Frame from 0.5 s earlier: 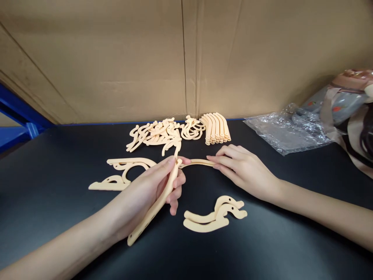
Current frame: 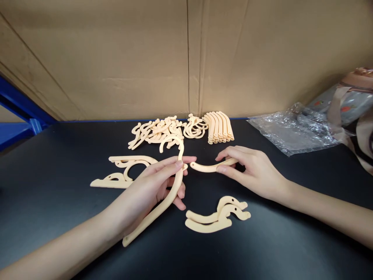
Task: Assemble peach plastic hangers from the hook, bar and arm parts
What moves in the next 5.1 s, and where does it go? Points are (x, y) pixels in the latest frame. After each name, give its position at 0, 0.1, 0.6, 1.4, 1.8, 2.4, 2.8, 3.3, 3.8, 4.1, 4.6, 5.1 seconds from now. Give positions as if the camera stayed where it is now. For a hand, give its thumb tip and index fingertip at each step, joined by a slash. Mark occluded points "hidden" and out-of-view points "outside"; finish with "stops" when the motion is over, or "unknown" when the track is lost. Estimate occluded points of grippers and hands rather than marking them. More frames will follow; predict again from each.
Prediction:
peach hanger hook with attached bar: (174, 191) (174, 191) (178, 195) (178, 200) (178, 199) (179, 198) (178, 199) (179, 197) (180, 194) (181, 193) (181, 194) (185, 201)
curved peach hanger bar: (213, 168) (213, 171) (214, 173) (214, 176) (216, 185) (215, 178) (215, 178) (215, 183) (216, 183) (216, 182) (216, 182) (211, 164)
left hand: (186, 162)/(197, 159) (185, 162)/(195, 156) (193, 165)/(199, 162) (198, 173)/(204, 178) (201, 176)/(204, 181) (197, 172)/(205, 173) (197, 174)/(205, 177) (201, 178)/(206, 182) (199, 174)/(204, 169) (199, 173)/(204, 170) (198, 174)/(203, 172) (203, 184)/(198, 208)
right hand: (218, 167)/(220, 165) (215, 172)/(222, 171) (215, 177)/(224, 174) (214, 180)/(225, 175) (213, 193)/(228, 182) (213, 186)/(228, 177) (213, 183)/(229, 175) (212, 190)/(236, 183) (212, 190)/(238, 185) (211, 189)/(237, 185) (211, 188)/(238, 185) (216, 180)/(218, 153)

